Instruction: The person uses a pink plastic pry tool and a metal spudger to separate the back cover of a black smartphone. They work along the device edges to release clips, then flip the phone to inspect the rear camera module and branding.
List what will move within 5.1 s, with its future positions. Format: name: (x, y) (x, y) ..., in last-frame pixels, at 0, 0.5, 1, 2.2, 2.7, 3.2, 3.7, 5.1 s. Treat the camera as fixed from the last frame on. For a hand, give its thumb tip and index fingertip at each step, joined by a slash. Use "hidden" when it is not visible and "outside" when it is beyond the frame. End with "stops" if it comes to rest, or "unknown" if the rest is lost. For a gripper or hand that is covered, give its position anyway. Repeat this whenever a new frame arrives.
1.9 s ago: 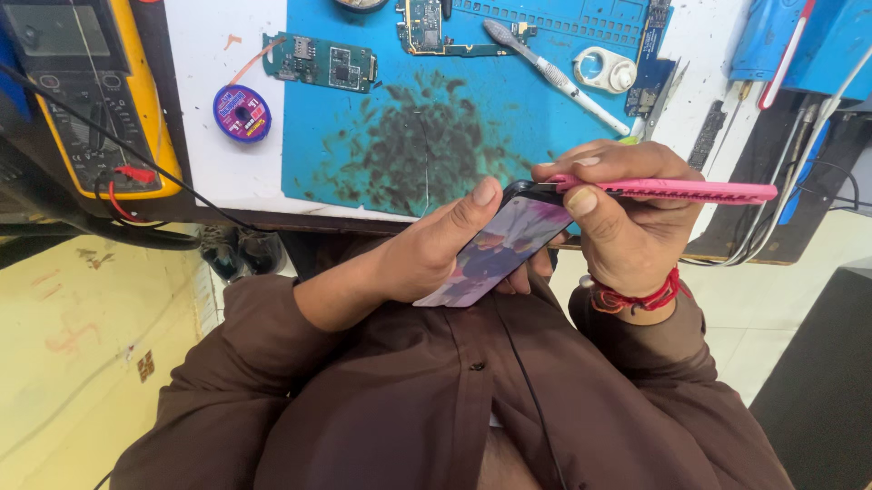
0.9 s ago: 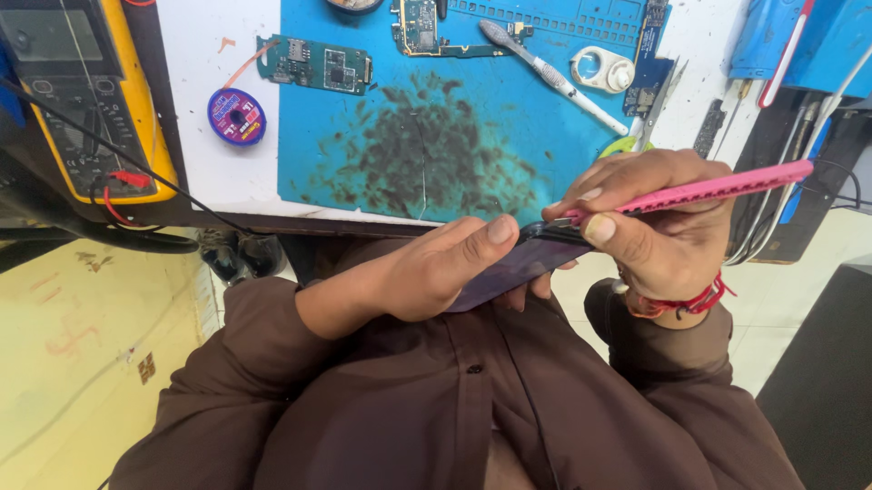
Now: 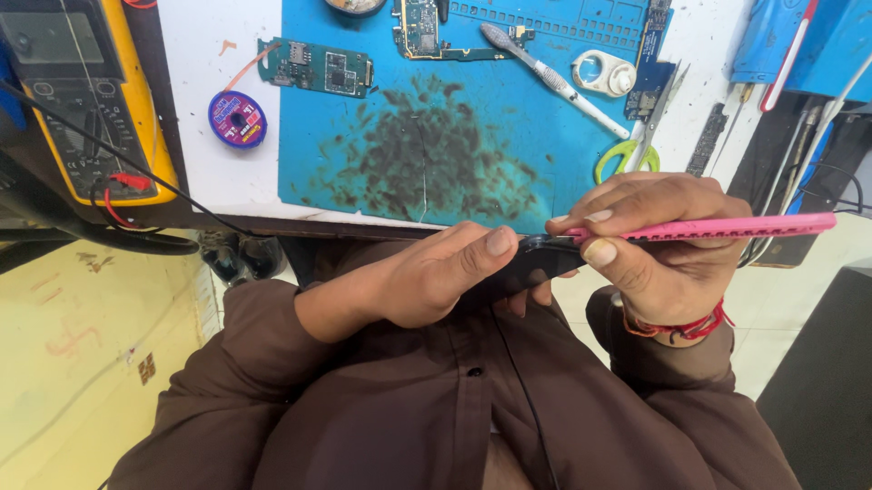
pink plastic pry tool: (703, 229) (709, 234) (691, 247) (665, 212) (637, 279) (652, 292) (635, 330) (610, 335)
left hand: (500, 225)/(539, 299) (500, 231)/(541, 299) (496, 224)/(553, 288) (498, 217)/(549, 281) (503, 213)/(528, 296) (535, 309)/(533, 208) (543, 289)/(508, 251) (541, 292)/(503, 227)
right hand: (590, 243)/(597, 218) (597, 252)/(602, 231) (576, 243)/(584, 222) (570, 227)/(574, 214) (553, 239)/(574, 222) (556, 240)/(574, 223) (546, 263)/(567, 249) (533, 256)/(549, 242)

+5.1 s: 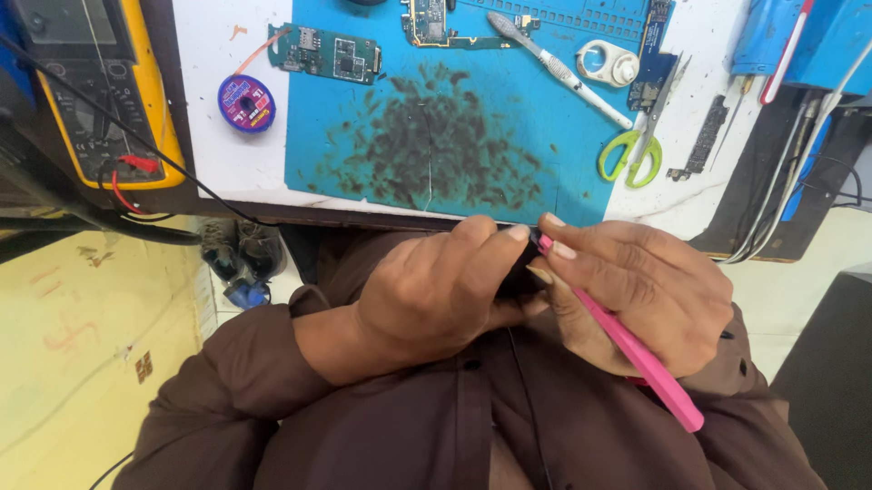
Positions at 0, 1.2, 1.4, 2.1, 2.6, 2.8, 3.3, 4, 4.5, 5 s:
black smartphone: (518, 272) (523, 267) (531, 261) (465, 319) (470, 324) (471, 329) (470, 323) (472, 319) (471, 315) (468, 300)
pink plastic pry tool: (621, 335) (622, 286) (644, 290) hidden hidden hidden hidden hidden hidden hidden
left hand: (550, 290)/(514, 223) (547, 284)/(516, 197) (546, 282)/(530, 180) (457, 381)/(488, 253) (459, 383)/(505, 266) (462, 387)/(505, 274) (461, 375)/(510, 272) (464, 366)/(517, 272) (468, 357)/(509, 275) (491, 325)/(521, 236)
right hand: (544, 253)/(561, 240) (551, 232)/(562, 216) (568, 232)/(589, 226) (515, 314)/(542, 266) (513, 308)/(535, 275) (516, 315)/(534, 285) (516, 320)/(530, 301) (519, 337)/(536, 318) (518, 336)/(534, 322) (500, 341)/(533, 331)

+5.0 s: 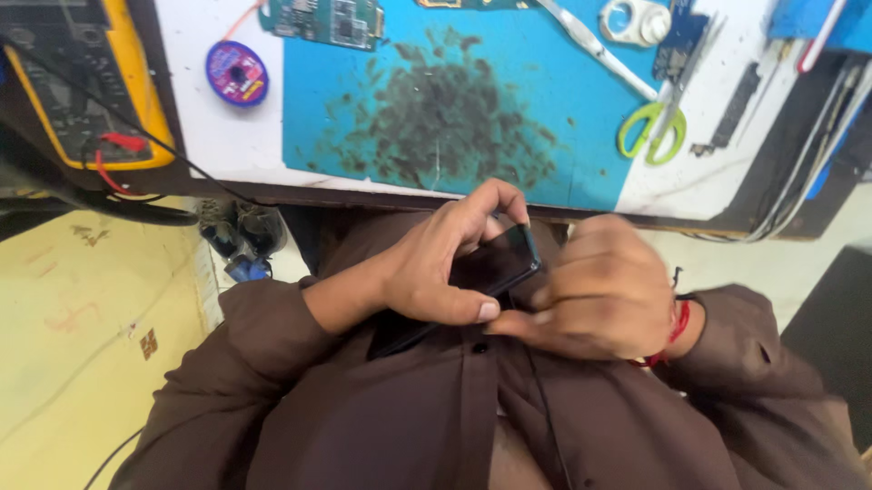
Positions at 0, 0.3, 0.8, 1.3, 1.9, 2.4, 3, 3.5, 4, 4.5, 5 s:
black smartphone: (474, 278) (482, 278) (506, 263) (524, 231) (513, 185) (462, 176) (462, 223) (508, 218) (518, 223) (517, 223) (502, 228)
metal tweezers: hidden hidden hidden hidden hidden hidden (679, 95) (769, 114) (744, 120) (742, 122) (703, 171)
left hand: (499, 303)/(530, 209) (490, 322)/(526, 220) (511, 319)/(540, 170) (531, 242)/(562, 158) (504, 224)/(528, 123) (507, 207)/(468, 110) (431, 128)/(535, 165) (497, 167)/(554, 217) (515, 169)/(565, 225) (516, 169)/(558, 233) (512, 164)/(545, 238)
right hand: (508, 320)/(544, 310) (519, 311)/(573, 277) (588, 286)/(596, 217) (529, 251)/(541, 218) (559, 182)/(554, 146) unknown

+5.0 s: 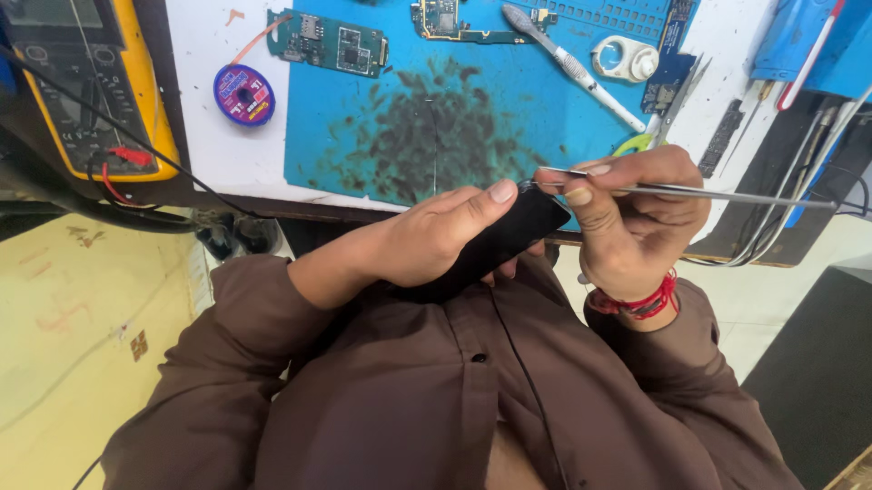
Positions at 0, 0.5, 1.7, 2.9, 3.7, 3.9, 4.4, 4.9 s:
black smartphone: (496, 240) (494, 248) (512, 230) (534, 217) (541, 214) (544, 218) (549, 215) (543, 206)
metal tweezers: (684, 192) (679, 184) (700, 203) (674, 227) (678, 239) (693, 184) (707, 173) (744, 254)
left hand: (507, 179)/(536, 251) (509, 188)/(530, 266) (512, 192)/(538, 247) (523, 201)/(513, 242) (526, 205)/(518, 241) (536, 213)/(545, 220) (543, 207)/(525, 245) (531, 211)/(545, 200)
right hand: (576, 184)/(604, 180) (579, 188)/(603, 178) (630, 203)/(655, 174) (587, 209)/(605, 185) (586, 221)/(602, 194) (600, 191)/(617, 173) (607, 185)/(625, 167) (646, 214)/(679, 213)

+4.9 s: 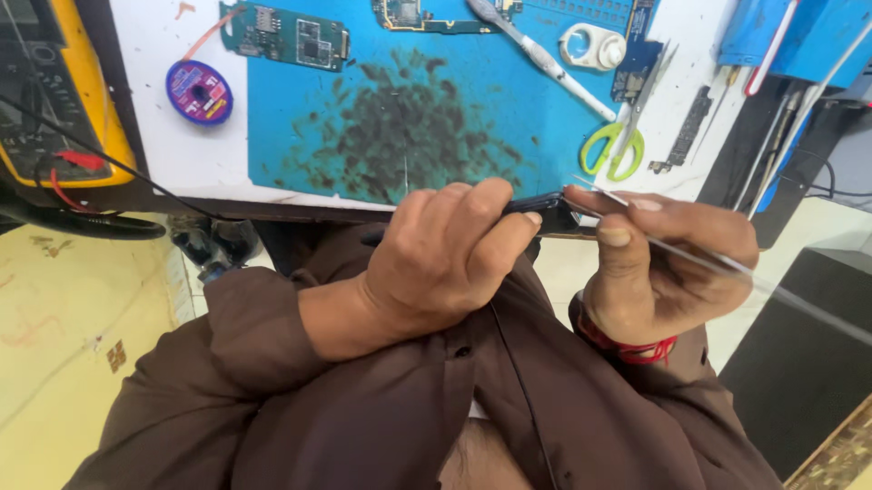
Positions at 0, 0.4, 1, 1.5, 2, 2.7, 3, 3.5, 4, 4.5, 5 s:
black smartphone: (518, 214) (476, 211) (473, 203) (470, 205) (409, 244) (457, 249) (473, 250) (479, 257) (485, 264) (472, 153) (473, 133)
metal tweezers: (715, 265) (720, 312) (710, 319) (696, 375) (718, 56) (675, 71) stops
left hand: (506, 218)/(518, 208) (520, 219)/(531, 213) (527, 222)/(537, 208) (518, 231)/(525, 173) (357, 259)/(458, 146) (407, 221)/(506, 166) (444, 205)/(537, 166) (441, 175)/(538, 175) (459, 180)/(542, 173) (533, 144)/(523, 101) (480, 183)/(488, 87)
right hand: (620, 221)/(653, 219) (622, 245)/(670, 239) (617, 245)/(661, 240) (587, 259)/(621, 250) (661, 100)/(675, 100) (563, 144)/(538, 157) (583, 147)/(532, 167) (562, 165)/(519, 187) (567, 186)/(508, 193) (604, 146)/(596, 140) (684, 47)/(697, 34)

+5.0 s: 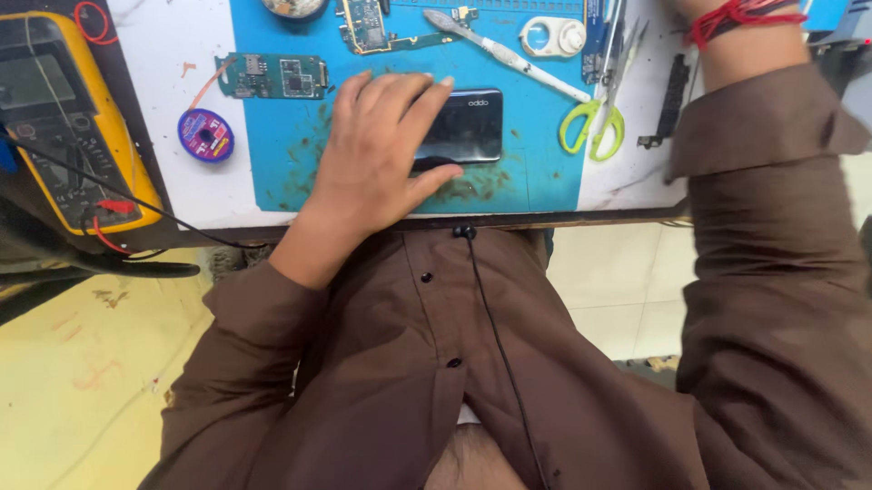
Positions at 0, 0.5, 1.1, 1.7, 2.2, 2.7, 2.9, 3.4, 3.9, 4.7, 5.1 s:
black smartphone: (443, 128) (434, 126) (433, 119) (435, 118) (435, 114) (439, 112) (437, 112) (425, 115) (425, 115) (447, 112) (447, 111)
pink plastic pry tool: hidden hidden (567, 118) (555, 122) (558, 131) (576, 135) (572, 136) (592, 134) (592, 132) (548, 121) (543, 130)
left hand: (459, 175)/(446, 82) (451, 170)/(424, 82) (456, 164)/(413, 73) (455, 162)/(416, 72) (459, 159)/(412, 70) (460, 156)/(414, 75) (461, 156)/(414, 76) (478, 168)/(471, 94) (493, 168)/(468, 131) (463, 154)/(431, 73) (467, 154)/(433, 77)

